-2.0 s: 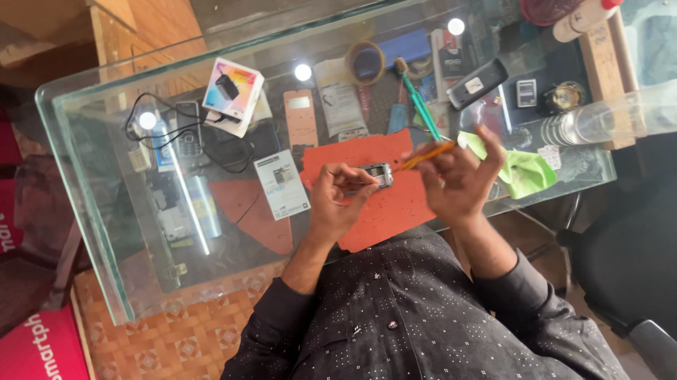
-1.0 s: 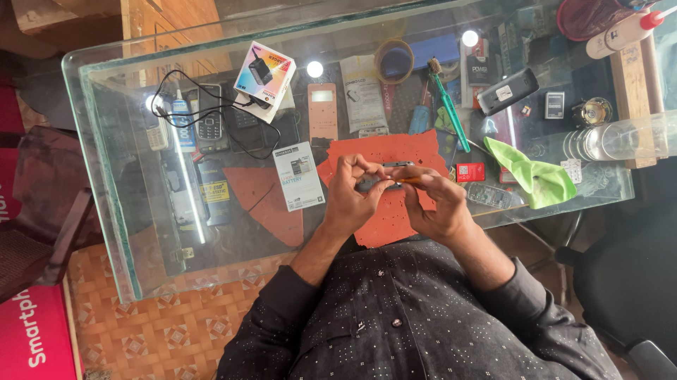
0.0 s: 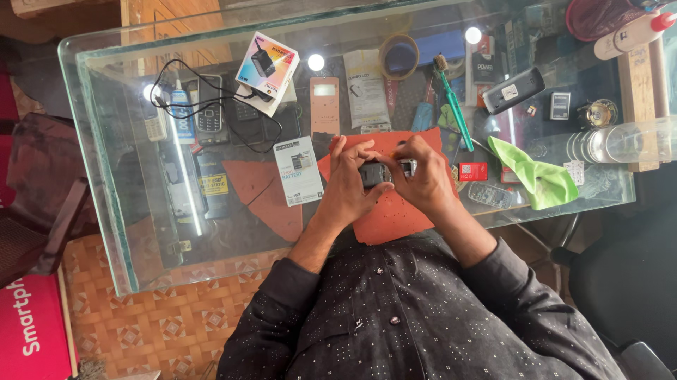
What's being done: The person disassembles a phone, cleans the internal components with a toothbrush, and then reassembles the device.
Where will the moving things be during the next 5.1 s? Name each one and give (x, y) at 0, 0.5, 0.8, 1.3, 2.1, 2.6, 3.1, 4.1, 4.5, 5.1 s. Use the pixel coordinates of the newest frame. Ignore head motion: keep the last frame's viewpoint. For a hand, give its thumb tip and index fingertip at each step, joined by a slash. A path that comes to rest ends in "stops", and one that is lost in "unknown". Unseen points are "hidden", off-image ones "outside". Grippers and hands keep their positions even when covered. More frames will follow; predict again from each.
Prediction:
small dark phone with open back: (387, 172) (384, 172) (385, 174) (384, 175) (383, 174) (393, 172) (403, 165) (403, 164) (405, 165) (397, 162)
orange precision screwdriver: (392, 152) (390, 152) (391, 156) (387, 166) (384, 162) (431, 132) (421, 158) (523, 88) (509, 96) (416, 172)
black phone back cover with white sticker: (513, 91) (513, 91) (513, 91) (513, 91) (513, 91) (513, 91) (513, 91) (516, 89) (527, 82) (520, 89)
left hand: (395, 186)/(365, 150) (391, 183)/(365, 149) (394, 187)/(367, 152) (388, 186)/(374, 155) (390, 182)/(369, 152) (397, 191)/(390, 155) (396, 171)/(400, 159) (419, 188)/(407, 159) (396, 173)/(396, 164) (400, 183)/(398, 178)
right hand: (384, 161)/(397, 151) (385, 158)/(398, 148) (391, 162)/(403, 145) (380, 173)/(396, 164) (382, 162)/(398, 156) (420, 138)/(446, 118) (409, 173)/(424, 169) (515, 95)/(521, 91) (510, 103)/(516, 106) (423, 184)/(418, 177)

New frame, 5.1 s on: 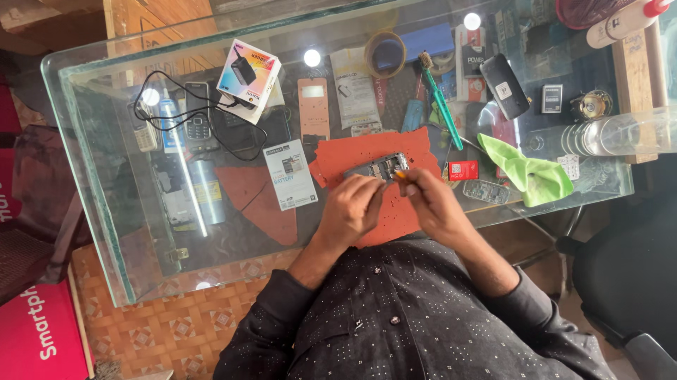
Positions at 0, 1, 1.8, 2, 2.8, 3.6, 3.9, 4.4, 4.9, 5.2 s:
orange precision screwdriver: (401, 175) (418, 185) (419, 182) (415, 181) (412, 149) (403, 144) (399, 145) (398, 149) (415, 142) (404, 148)
left hand: (384, 188)/(381, 183) (392, 186)/(386, 181) (389, 179)/(383, 175) (390, 180)/(384, 176) (387, 161)/(394, 155) (401, 177)/(390, 154) (402, 177)/(390, 155) (401, 177)/(395, 156) (382, 178)/(383, 159) (376, 181)/(380, 161)
right hand: (408, 188)/(403, 181) (414, 191)/(438, 183) (412, 186)/(437, 184) (408, 186)/(435, 178) (413, 154)/(427, 145) (398, 154)/(418, 131) (399, 153)/(410, 137) (399, 159)/(408, 144) (404, 151)/(425, 130) (396, 158)/(413, 142)

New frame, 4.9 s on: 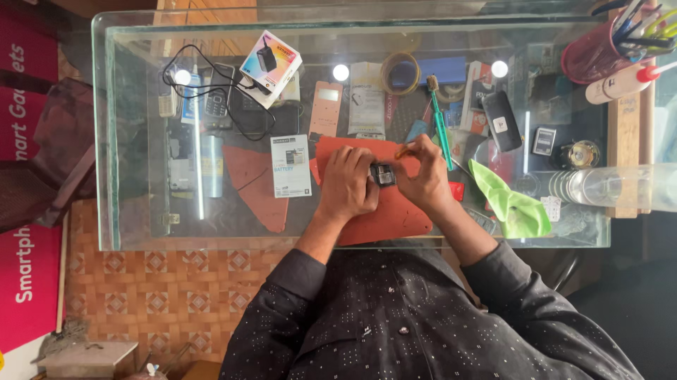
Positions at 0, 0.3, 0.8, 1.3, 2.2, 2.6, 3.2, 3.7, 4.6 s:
small dark phone with open back: (376, 174) (367, 175) (368, 173) (374, 172) (362, 166) stops
orange precision screwdriver: (404, 152) (392, 156) (401, 156) (522, 133) (507, 134) (520, 139) (480, 132) (389, 177) (428, 172)
left hand: (368, 179)/(371, 161) (362, 180)/(368, 162) (359, 173)/(367, 154) (380, 189)/(380, 158) (353, 170)/(350, 154) (347, 166)/(347, 155) (360, 175)/(353, 167) (370, 188)/(371, 180) (371, 176)/(373, 167)
right hand: (393, 159)/(414, 142) (385, 164)/(401, 151) (393, 158)/(413, 147) (516, 137)/(519, 138) (510, 143)/(515, 144) (517, 143)/(522, 142) (475, 141)/(482, 140) (380, 184)/(392, 191) (412, 175)/(437, 160)

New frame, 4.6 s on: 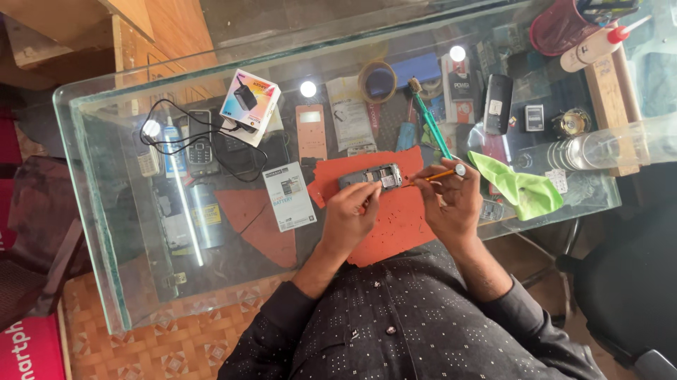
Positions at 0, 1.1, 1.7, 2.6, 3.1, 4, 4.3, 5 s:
orange precision screwdriver: (438, 175) (441, 189) (443, 194) (411, 195) (413, 179) (415, 182) (414, 188) (402, 186)
left hand: (379, 192)/(380, 182) (408, 224)/(405, 216) (401, 197)/(386, 190) (401, 193)/(386, 180) (377, 189)/(393, 163) (397, 189)/(385, 166) stops
right hand: (421, 181)/(445, 162) (435, 197)/(451, 182) (433, 199)/(475, 192) (413, 205)/(426, 196) (413, 186)/(428, 174) (397, 183)/(424, 174) (392, 185)/(422, 178) (399, 191)/(407, 182)

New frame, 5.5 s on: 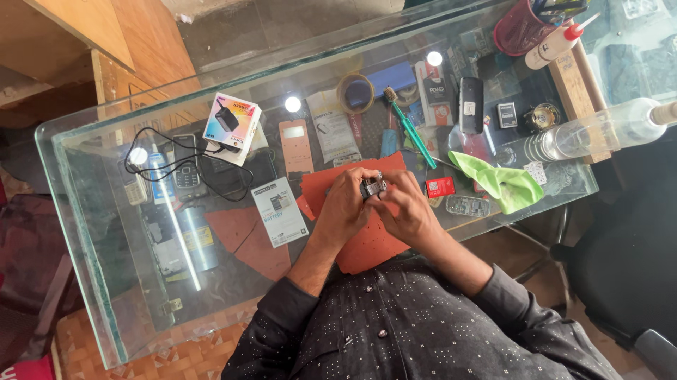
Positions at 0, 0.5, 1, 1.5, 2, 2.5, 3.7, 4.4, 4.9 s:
small dark phone with open back: (366, 189) (358, 189) (354, 190) (352, 191) (351, 192) (348, 196) (368, 191) (365, 187) (365, 186)
orange precision screwdriver: (382, 193) (404, 162) (389, 162) (374, 162) (365, 177) (352, 177) (482, 123) (471, 110) (477, 109)
left hand: (377, 196)/(368, 175) (365, 209)/(340, 173) (362, 206)/(336, 177) (361, 207)/(335, 177) (363, 205)/(334, 176) (358, 206)/(337, 175) (371, 205)/(354, 177) (365, 202)/(350, 174) (366, 200)/(350, 174)
right hand: (375, 204)/(389, 192) (397, 171)/(421, 154) (377, 162)/(397, 150) (369, 172)/(384, 155) (354, 181)/(369, 171) (350, 181)/(358, 170) (477, 124)/(482, 117) (475, 117)/(475, 112) (476, 114)/(478, 107)

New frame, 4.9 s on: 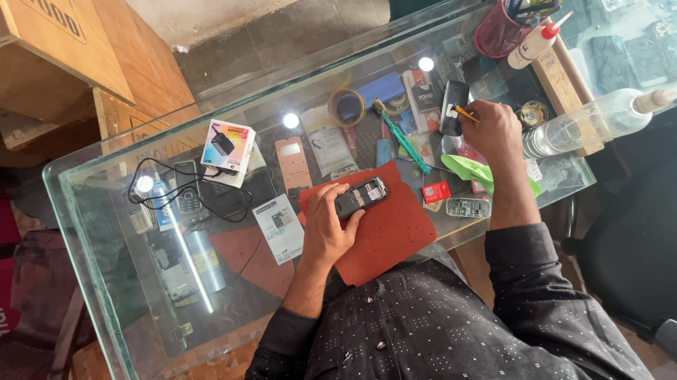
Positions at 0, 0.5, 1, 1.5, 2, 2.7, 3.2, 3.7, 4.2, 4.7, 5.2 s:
orange precision screwdriver: (464, 113) (442, 112) (376, 209) (398, 193) (390, 205) (370, 203) (369, 203) (363, 205) (361, 210) (364, 208) (363, 213)
left hand: (363, 212)/(344, 188) (365, 213)/(346, 193) (368, 223)/(365, 217) (364, 223)/(363, 216) (366, 222)/(364, 217) (347, 221)/(365, 199) (347, 221)/(363, 202) (357, 211)/(346, 186) (356, 212)/(342, 189) (352, 214)/(342, 188) (358, 209)/(342, 188)
right hand: (464, 117)/(465, 111) (440, 118)/(452, 117) (369, 218)/(383, 216) (393, 202)/(404, 176) (384, 217)/(407, 199) (374, 207)/(378, 196) (375, 207)/(379, 194) (358, 210)/(368, 199) (360, 218)/(365, 202) (357, 216)/(367, 203) (359, 212)/(363, 205)

